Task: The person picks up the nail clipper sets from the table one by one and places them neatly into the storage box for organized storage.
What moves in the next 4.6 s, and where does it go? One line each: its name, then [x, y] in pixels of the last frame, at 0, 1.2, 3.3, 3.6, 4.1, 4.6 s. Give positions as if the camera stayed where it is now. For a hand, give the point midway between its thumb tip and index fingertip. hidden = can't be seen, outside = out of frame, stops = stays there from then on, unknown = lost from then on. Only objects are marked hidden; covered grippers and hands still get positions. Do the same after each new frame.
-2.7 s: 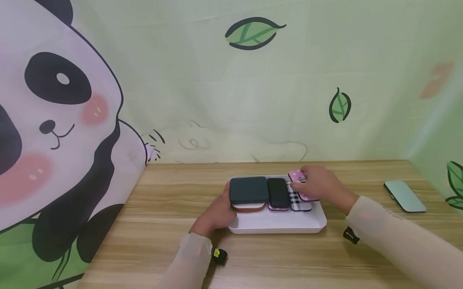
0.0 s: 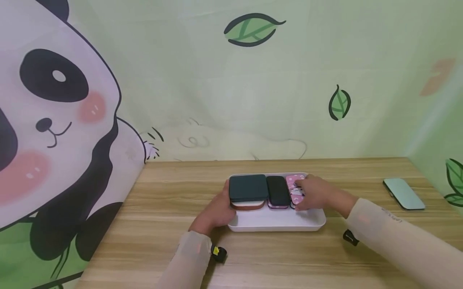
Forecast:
mint green nail clipper case: [404, 193] [404, 193] [402, 194] [394, 193] [352, 182] [323, 179]
right hand: [288, 193] [292, 181] [375, 183] [372, 182] [334, 176] [309, 176]

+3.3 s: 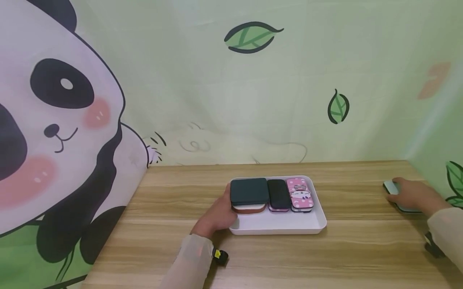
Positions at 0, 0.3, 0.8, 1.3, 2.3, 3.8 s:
mint green nail clipper case: [402, 196] [394, 195] [351, 184] [322, 181] [293, 185] [285, 191]
right hand: [376, 185] [373, 185] [335, 179] [309, 179] [282, 183] [275, 191]

